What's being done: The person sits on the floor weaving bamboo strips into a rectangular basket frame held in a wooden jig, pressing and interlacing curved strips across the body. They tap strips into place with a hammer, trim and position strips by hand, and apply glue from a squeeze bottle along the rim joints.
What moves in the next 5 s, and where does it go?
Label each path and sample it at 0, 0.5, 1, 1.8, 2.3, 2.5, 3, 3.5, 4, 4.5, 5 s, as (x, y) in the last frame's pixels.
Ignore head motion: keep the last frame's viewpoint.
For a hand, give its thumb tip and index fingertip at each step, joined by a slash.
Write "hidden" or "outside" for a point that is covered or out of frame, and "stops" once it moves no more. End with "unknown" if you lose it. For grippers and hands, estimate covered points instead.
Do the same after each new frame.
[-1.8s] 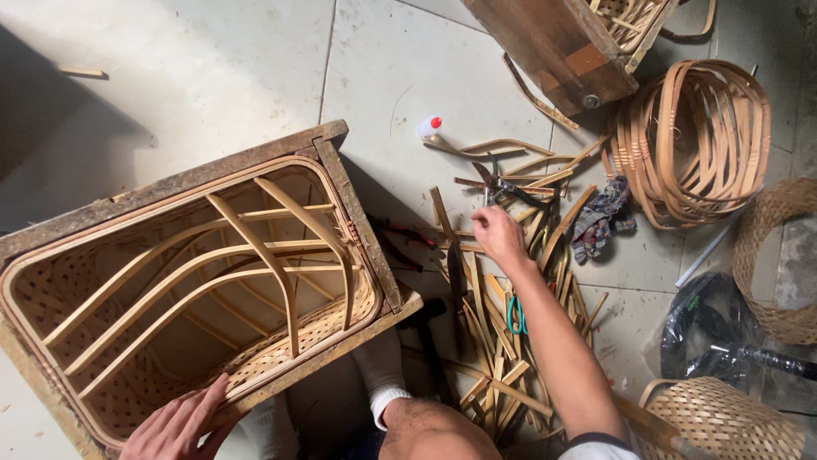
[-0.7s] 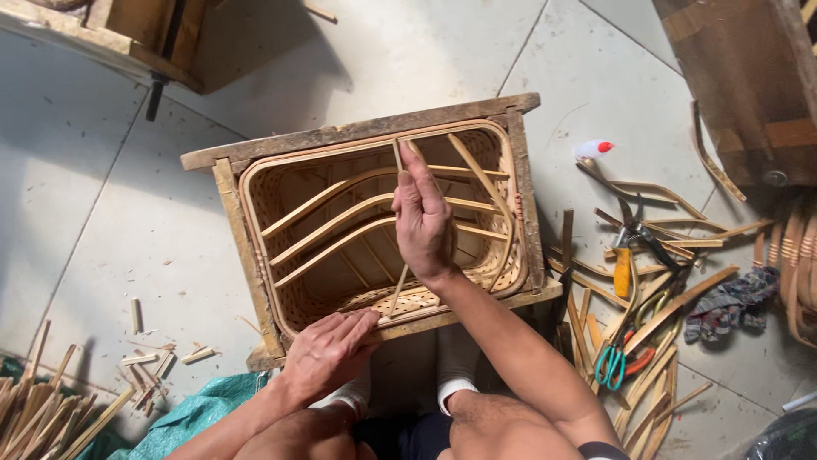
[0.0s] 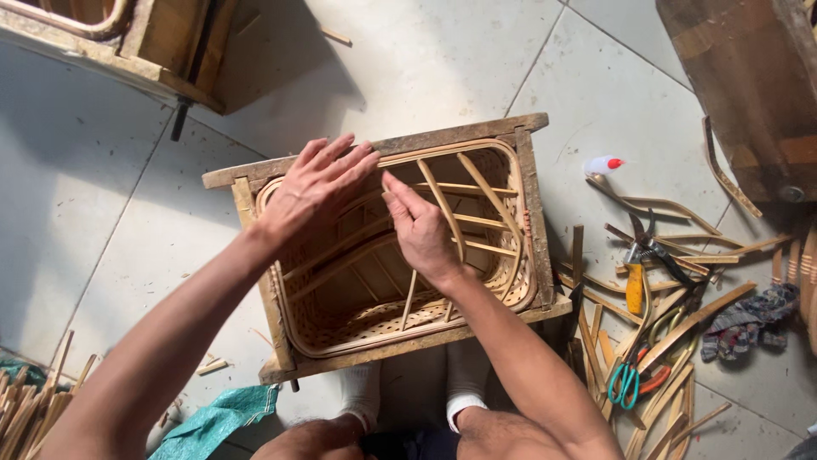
thin curved bamboo strip: (414, 262) (401, 256) (413, 224) stops
curved bamboo strip: hidden hidden (583, 302) (389, 236) (392, 250) (390, 251) (373, 279) (372, 229) stops
wide curved bamboo strip: hidden hidden hidden hidden hidden hidden hidden hidden (612, 309) (410, 275) (349, 258)
left hand: (354, 198)/(371, 150) (323, 198)/(345, 160) (288, 363)/(289, 325) (357, 366)/(354, 333) (360, 373)/(359, 336) (335, 288)/(331, 255) (300, 206)/(327, 176) (275, 302)/(261, 260) (337, 365)/(335, 335) (350, 361)/(339, 334) (351, 368)/(339, 337)
right hand: (386, 195)/(382, 170) (374, 242)/(382, 198) (579, 313)/(591, 318) (374, 187)/(379, 151) (369, 204)/(371, 173) (360, 204)/(360, 175) (329, 195)/(325, 160) (532, 289)/(525, 267) (619, 323)/(626, 328) (417, 187)/(418, 144) (318, 198)/(313, 166)

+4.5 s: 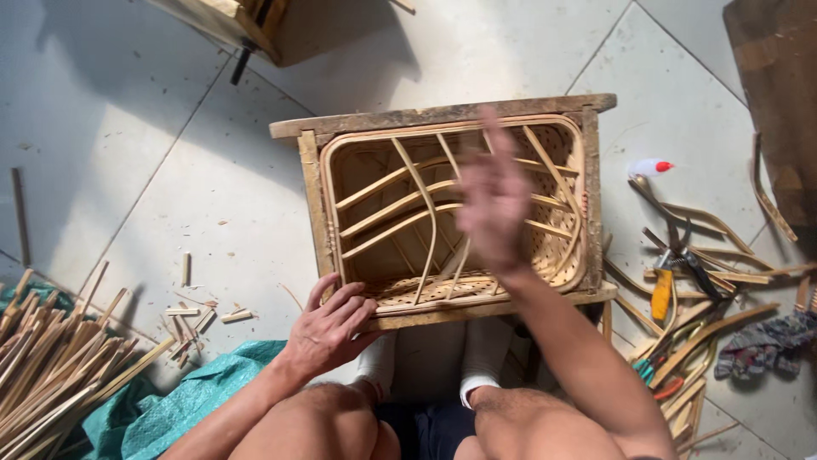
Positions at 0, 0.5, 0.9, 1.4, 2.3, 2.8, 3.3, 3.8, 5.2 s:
dark metal hammer: (546, 367) (546, 367) (546, 367) (546, 367) (546, 367) (548, 356) (536, 356) (491, 339) (382, 333)
wide curved bamboo strip: (465, 249) (399, 228) (398, 235) (391, 237) (398, 213) stops
left hand: (380, 329)/(374, 301) (379, 336)/(371, 304) (350, 164)/(358, 127) (341, 171)/(361, 131) (345, 327)/(371, 308) (355, 327)/(392, 306) (365, 341)/(389, 304) (372, 331)/(388, 299) (311, 267)/(311, 241)
right hand: (483, 164)/(490, 123) (376, 166)/(374, 134) (366, 168)/(367, 139) (355, 178)/(366, 145) (594, 338)/(601, 335) (529, 358)/(547, 347) (539, 369)/(535, 346) (497, 355)/(493, 320) (422, 341)/(410, 315)

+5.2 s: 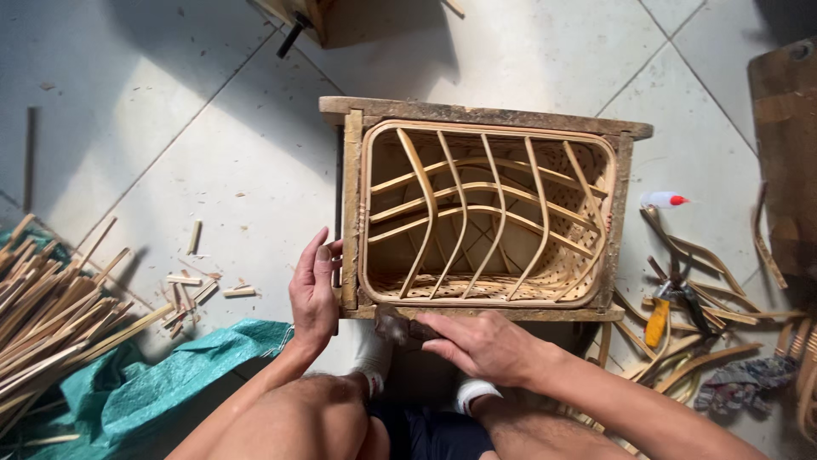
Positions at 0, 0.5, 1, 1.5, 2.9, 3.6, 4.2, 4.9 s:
wooden jig holding woven basket: (485, 213) (478, 220) (470, 225) (477, 224) (473, 221) (465, 232) (451, 234) (466, 220)
dark metal hammer: (406, 330) (554, 253) (597, 357) (582, 346) (546, 164) (611, 155) (640, 178) (609, 318)
left hand: (324, 256)/(326, 230) (380, 332)/(386, 287) (379, 330)/(384, 298) (341, 265)/(338, 232) (379, 76)/(369, 92) (437, 68)/(399, 108) (475, 91)/(443, 113) (365, 329)/(394, 306)
right hand: (432, 344)/(421, 317) (575, 299)/(570, 285) (590, 379)/(601, 357) (584, 372)/(592, 350) (543, 189)/(537, 155) (606, 175)/(605, 144) (645, 202)/(625, 203) (598, 339)/(597, 323)

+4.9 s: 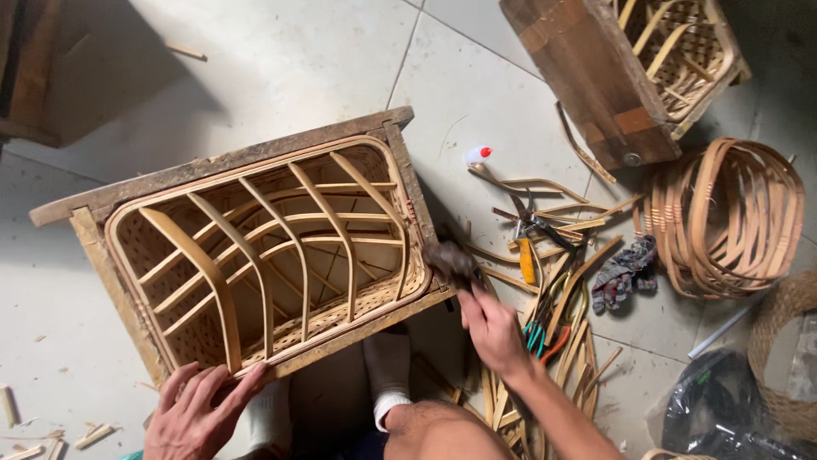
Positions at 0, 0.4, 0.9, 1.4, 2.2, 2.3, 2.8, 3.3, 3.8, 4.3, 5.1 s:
wooden jig holding woven basket: (262, 256) (267, 258) (238, 226) (236, 193) (279, 185) (278, 186) (279, 182) (278, 174) (279, 172) (284, 176) (277, 180)
dark metal hammer: (462, 275) (456, 304) (417, 123) (432, 153) (383, 81) (376, 75) (427, 262) (390, 318) (314, 338) (192, 339) (438, 355)
left hand: (244, 393)/(257, 359) (247, 386)/(243, 352) (159, 347)/(80, 323) (169, 255)/(131, 222) (174, 200)/(163, 166) (176, 204)/(165, 172) (208, 301)/(191, 261) (223, 315)/(204, 277) (222, 304)/(210, 269) (186, 301)/(220, 279) (265, 341)/(254, 303)
right hand: (461, 298)/(459, 282) (461, 332)/(466, 306) (414, 141)/(422, 128) (427, 163)/(432, 161) (391, 100)/(387, 98) (382, 91)/(380, 84) (442, 289)/(436, 267) (423, 337)/(411, 302) (358, 345)/(337, 307) (249, 343)/(229, 301) (429, 394)/(425, 375)

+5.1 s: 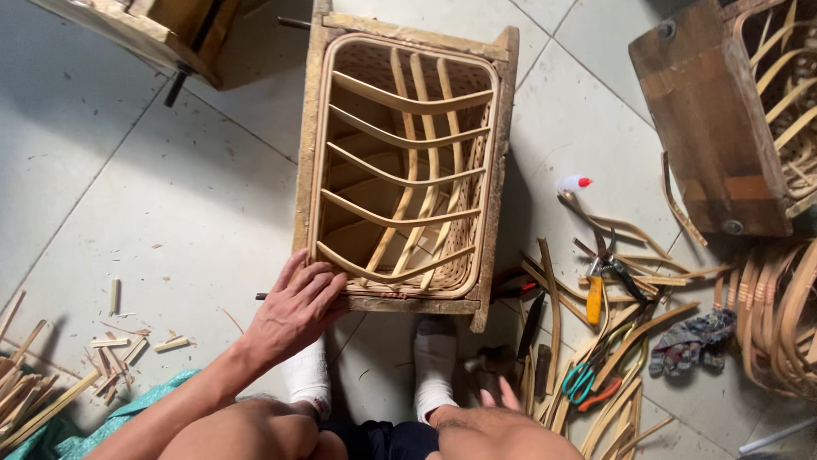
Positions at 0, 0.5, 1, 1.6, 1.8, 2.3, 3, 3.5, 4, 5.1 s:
dark metal hammer: (488, 373) (478, 344) stops
glue bottle with red cap: (573, 184) (573, 184) (573, 184) (578, 186) (584, 192) (568, 166) (451, 65) (434, 51) (430, 49) (494, 63)
left hand: (340, 310)/(343, 273) (322, 311)/(312, 275) (284, 270)/(273, 237) (300, 250)/(289, 217) (305, 245)/(295, 212) (314, 238)/(305, 204) (346, 71)/(319, 49) (349, 100)/(315, 51) (351, 104)/(317, 52) (344, 100)/(306, 54)
right hand: (466, 409)/(464, 389) (467, 347)/(484, 335) (538, 319)/(543, 307) (569, 165)/(581, 167) (573, 181)/(591, 170) (559, 182)/(557, 162) (452, 86)/(458, 49) (438, 68)/(439, 31) (441, 64)/(439, 29) (494, 78)/(501, 44)

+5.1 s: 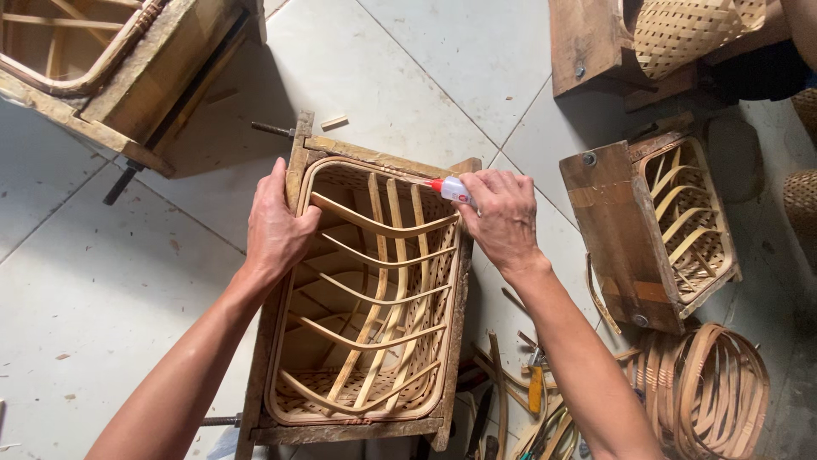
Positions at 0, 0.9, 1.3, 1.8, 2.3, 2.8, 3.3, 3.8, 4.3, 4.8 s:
wooden jig holding woven basket: (363, 289) (358, 295) (357, 296) (352, 293) (351, 292) (350, 291) (350, 287) (353, 283) (353, 276) (361, 270)
glue bottle with red cap: (453, 190) (476, 199) (497, 234) (463, 276) (460, 298) (456, 318) (448, 364) (446, 400) (441, 427) (458, 439)
left hand: (311, 205)/(275, 157) (304, 204)/(277, 159) (303, 203)/(276, 159) (296, 203)/(276, 155) (296, 202)/(274, 155) (296, 201)/(276, 154) (297, 200)/(284, 156) (300, 199)/(288, 151) (301, 196)/(285, 147) (259, 359)/(248, 311)
right hand: (454, 203)/(461, 179) (477, 211)/(485, 189) (487, 250)/(494, 239) (471, 273)/(462, 285) (465, 297)/(456, 305) (461, 318)/(455, 332) (454, 364)/(447, 375) (451, 402)/(444, 411) (446, 426)/(439, 442) (452, 456)/(472, 421)

